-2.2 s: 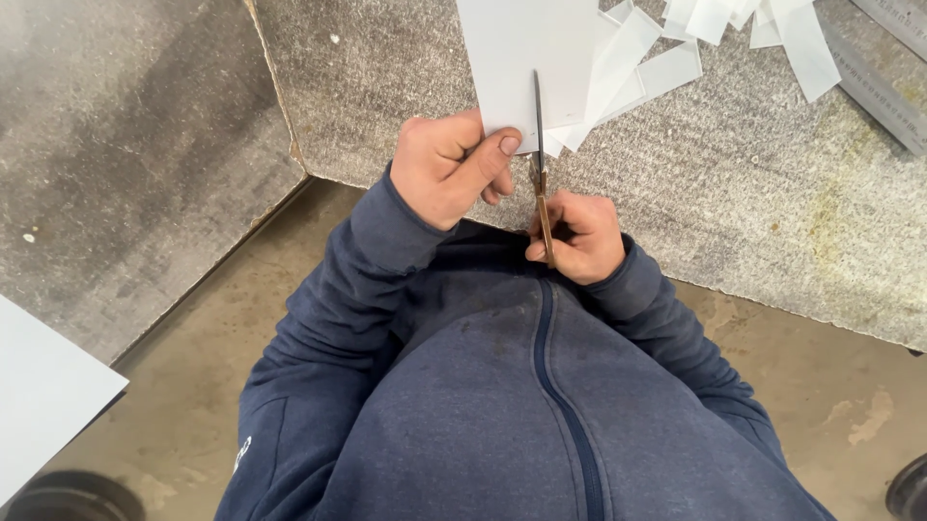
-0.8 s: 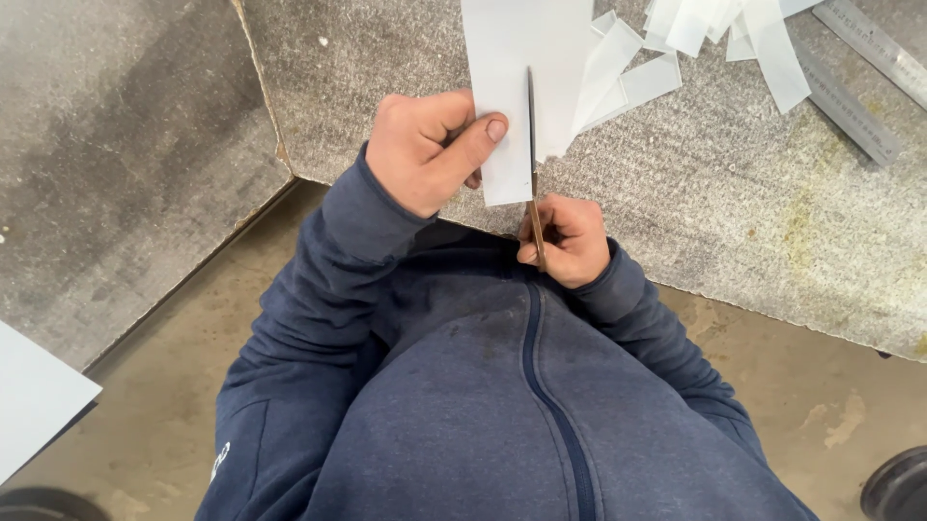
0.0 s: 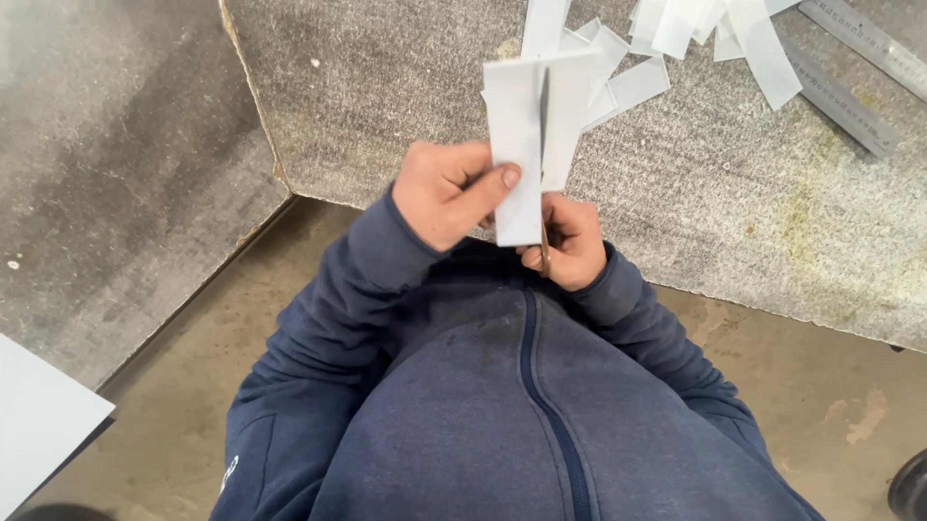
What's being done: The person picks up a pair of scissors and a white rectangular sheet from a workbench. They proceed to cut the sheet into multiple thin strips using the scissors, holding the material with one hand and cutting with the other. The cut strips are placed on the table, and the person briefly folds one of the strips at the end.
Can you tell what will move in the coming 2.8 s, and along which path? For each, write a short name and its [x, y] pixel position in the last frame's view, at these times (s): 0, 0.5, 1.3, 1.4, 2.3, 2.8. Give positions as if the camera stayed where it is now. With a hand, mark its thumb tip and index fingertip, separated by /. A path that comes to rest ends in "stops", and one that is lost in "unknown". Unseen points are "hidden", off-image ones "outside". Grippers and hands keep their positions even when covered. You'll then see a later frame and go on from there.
brass-handled scissors: [543, 177] [544, 174] [587, 157] [620, 150] [832, 150] hidden
white rectangular sheet: [517, 149] [516, 164] [474, 100] [466, 80] outside hidden
pile of white strips: [663, 36] [663, 36] [663, 36] [663, 36] [663, 36] outside
left hand: [511, 169]/[516, 179] [513, 184]/[526, 186] [471, 123]/[464, 121] [467, 104]/[453, 68] outside [530, 85]/[558, 3]
right hand: [521, 255]/[525, 231] [522, 246]/[527, 230] [559, 228]/[555, 209] [592, 222]/[596, 204] [777, 176]/[801, 186] [762, 89]/[791, 80]

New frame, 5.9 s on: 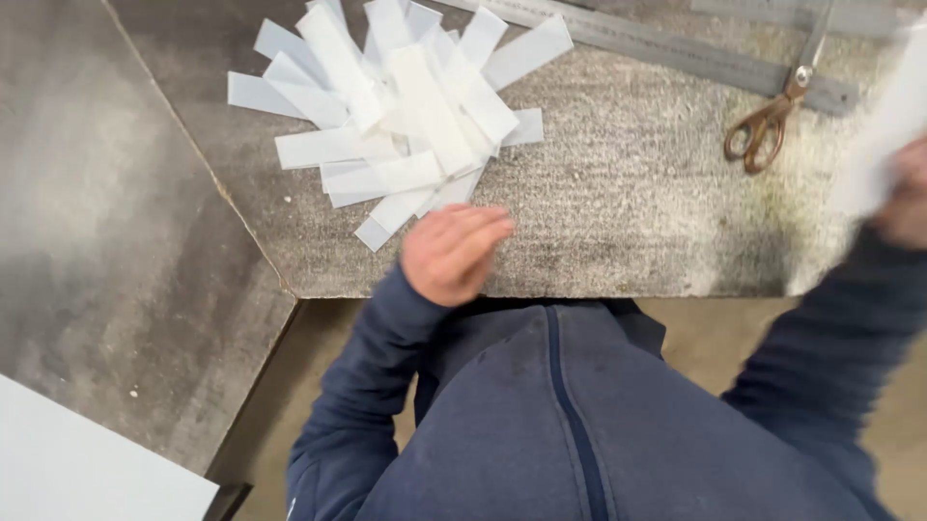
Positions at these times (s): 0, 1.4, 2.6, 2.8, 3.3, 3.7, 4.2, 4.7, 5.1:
translucent white strip: [884, 130] [439, 235] [481, 220] [482, 212] [472, 214] [475, 224] [458, 226] [495, 191] [485, 165]
left hand: [486, 242]/[508, 229] [482, 229]/[488, 213] [495, 226]/[494, 225] [494, 221]/[491, 216] [496, 221]/[496, 215] [492, 234]/[498, 231] [491, 224]/[493, 216] [486, 255]/[486, 205] [483, 249]/[491, 225]
right hand: [782, 173]/[806, 126] [517, 219]/[512, 212] [516, 225]/[516, 223] [518, 219]/[518, 216] [512, 221]/[515, 214] [516, 231]/[519, 230] [513, 222]/[511, 219] [569, 176]/[565, 171] [503, 260]/[509, 234]

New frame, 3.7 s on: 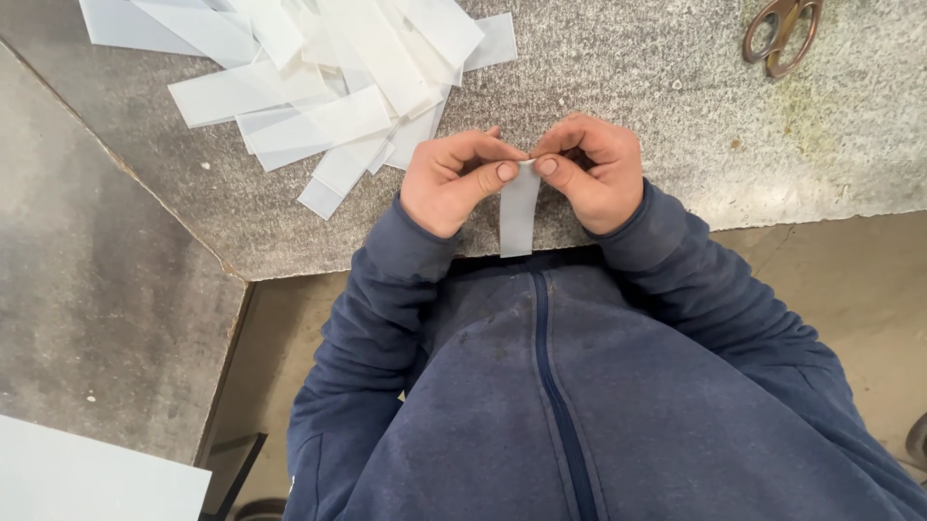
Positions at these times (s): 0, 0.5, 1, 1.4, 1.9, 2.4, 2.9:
translucent white strip: [519, 207] [503, 201] [553, 136] [531, 94] [527, 98] [539, 144] [497, 84]
left hand: [513, 170]/[519, 164] [511, 156]/[512, 145] [511, 200]/[503, 134] [503, 189]/[510, 157] [517, 194]/[519, 158] [516, 186]/[499, 148] [517, 186]/[490, 131]
right hand: [542, 160]/[545, 156] [537, 147]/[534, 143] [610, 74]/[602, 66] [531, 201]/[539, 171] [533, 189]/[539, 173] [537, 181]/[538, 166] [547, 168]/[545, 162]

